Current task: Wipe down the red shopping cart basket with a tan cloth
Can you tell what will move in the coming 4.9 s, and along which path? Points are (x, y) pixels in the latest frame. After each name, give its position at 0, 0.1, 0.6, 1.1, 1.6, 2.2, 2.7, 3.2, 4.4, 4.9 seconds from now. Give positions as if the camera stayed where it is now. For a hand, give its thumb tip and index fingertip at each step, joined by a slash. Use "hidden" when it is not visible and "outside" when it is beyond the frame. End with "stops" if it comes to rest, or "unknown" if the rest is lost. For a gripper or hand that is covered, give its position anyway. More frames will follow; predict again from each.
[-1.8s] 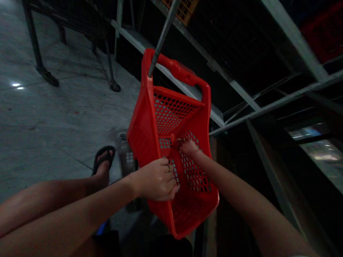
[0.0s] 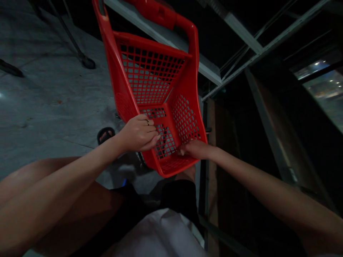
red shopping cart: (155, 100) (155, 99) (166, 97) (167, 103) (164, 107) (171, 100) (172, 102) (179, 105) (175, 101) (172, 102)
tan cloth: (181, 151) (180, 153) (163, 161) (196, 148) (197, 146) (184, 156) (199, 150) (191, 149) (182, 141) (175, 156)
left hand: (158, 135)/(150, 139) (156, 136)/(147, 139) (154, 130)/(143, 137) (162, 136)/(152, 141) (158, 146)/(142, 156) (164, 130)/(155, 140) (174, 140)/(159, 143) (191, 151)/(171, 155) (196, 141)/(182, 140) (189, 148)/(177, 147)
right hand: (184, 154)/(180, 158) (186, 154)/(181, 158) (154, 172)/(148, 156) (186, 158)/(183, 146) (194, 152)/(190, 141) (179, 167)/(183, 152) (192, 160)/(204, 149) (197, 148)/(204, 140) (193, 134)/(193, 127) (178, 156)/(184, 149)

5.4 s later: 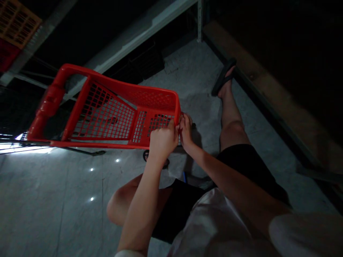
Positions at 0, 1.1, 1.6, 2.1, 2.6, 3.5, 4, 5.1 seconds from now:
red shopping cart: (115, 114) (115, 112) (127, 97) (147, 98) (156, 93) (166, 88) (167, 96) (170, 94)
tan cloth: (181, 125) (154, 133) (152, 139) (178, 103) (161, 143) (173, 140) (197, 115) (198, 117)
left hand: (176, 127)/(172, 123) (151, 141)/(149, 141) (140, 143)/(144, 151) (148, 159)/(153, 154) (159, 111)/(168, 110) (171, 116)/(176, 119) (163, 131)/(166, 129) (162, 133)/(165, 130)
right hand: (182, 118)/(179, 114) (159, 135)/(149, 127) (152, 130)/(149, 125) (181, 106)/(180, 95) (159, 151)/(155, 149) (168, 145)/(169, 137) (200, 110)/(203, 105) (197, 118)/(201, 115)

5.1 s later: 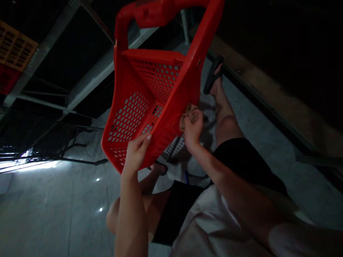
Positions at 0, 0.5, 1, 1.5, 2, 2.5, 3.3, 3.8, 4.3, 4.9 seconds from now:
red shopping cart: (155, 99) (153, 96) (152, 96) (144, 108) (146, 110) (144, 112) (130, 106) (141, 94) (137, 95) (123, 101)
tan cloth: (187, 116) (172, 135) (180, 113) (194, 76) (170, 107) (202, 23) (147, 100) (181, 60) (144, 113) (121, 102)
left hand: (152, 135)/(156, 133) (153, 125)/(157, 124) (155, 122)/(160, 126) (154, 126)/(165, 124) (159, 130)/(163, 120) (152, 131)/(155, 123) (161, 108)/(140, 88) (194, 69)/(180, 54) (154, 116)/(143, 109) (133, 124)/(133, 106)
right hand: (186, 118)/(190, 114) (176, 130)/(177, 127) unknown

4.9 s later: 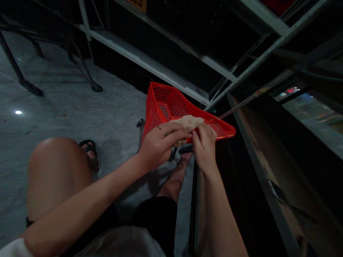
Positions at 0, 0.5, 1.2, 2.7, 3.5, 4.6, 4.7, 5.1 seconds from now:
red shopping cart: (171, 116) (184, 120) (183, 121) (182, 120) (185, 119) (186, 108) (187, 106) (184, 115)
tan cloth: (186, 126) (193, 134) (171, 117) (199, 124) (204, 128) (189, 109) (183, 121) (192, 127)
left hand: (175, 136)/(190, 134) (184, 142)/(193, 108) (169, 135)/(162, 124) (168, 122)/(160, 113) (178, 121)/(167, 112) (185, 96)/(188, 91) (195, 102)/(196, 101) (188, 108)/(178, 114)
right hand: (194, 130)/(188, 127) (190, 138)/(194, 122) (173, 118)/(169, 113) (198, 132)/(195, 122) (205, 133)/(205, 126) (189, 112)/(189, 108) (184, 113)/(184, 108) (193, 130)/(192, 122)

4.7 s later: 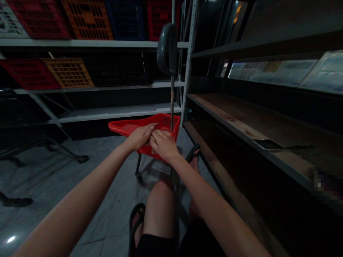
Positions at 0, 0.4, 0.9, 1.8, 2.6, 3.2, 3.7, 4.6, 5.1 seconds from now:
red shopping cart: (150, 133) (152, 140) (152, 143) (147, 142) (144, 144) (141, 142) (136, 142) (132, 144) (133, 145)
tan cloth: (154, 145) (163, 145) (169, 148) (153, 149) (136, 146) (174, 141) (154, 149) (170, 161) (165, 182)
left hand: (151, 128)/(155, 125) (149, 135)/(149, 142) (145, 142)/(141, 151) (143, 145)/(137, 147) (110, 143)/(111, 143) (135, 144)/(131, 147) (125, 145)/(121, 147) (112, 139)/(109, 144) (151, 162)/(150, 168)
right hand: (150, 140)/(149, 136) (165, 147)/(161, 141) (171, 149)/(167, 143) (155, 145)/(147, 140) (137, 149)/(132, 142) (176, 144)/(171, 138) (152, 154)/(147, 148) (174, 152)/(169, 151) (166, 169)/(160, 170)

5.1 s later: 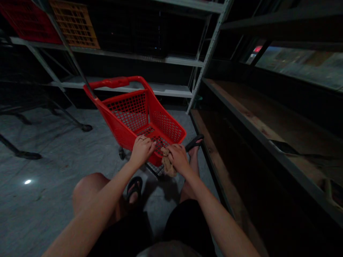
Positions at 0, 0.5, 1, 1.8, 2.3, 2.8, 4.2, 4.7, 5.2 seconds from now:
red shopping cart: (140, 121) (136, 121) (134, 121) (134, 126) (129, 125) (125, 127) (139, 143) (140, 140) (134, 139)
tan cloth: (168, 163) (158, 159) (172, 152) (147, 160) (147, 154) (123, 129) (152, 163) (117, 132) (112, 141)
left hand: (156, 142)/(154, 148) (148, 144)/(146, 149) (150, 149)/(146, 154) (146, 160)/(144, 155) (145, 150)/(136, 142) (115, 128)/(105, 116) (145, 158)/(133, 147) (111, 130)/(106, 118) (117, 140)/(99, 131)
right hand: (170, 152)/(164, 151) (153, 152)/(151, 151) (175, 139)/(175, 140) (153, 146)/(153, 143) (140, 134)/(132, 137) (133, 138)/(127, 141) (124, 137)/(123, 127) (122, 138)/(122, 139) (118, 136)/(117, 139)

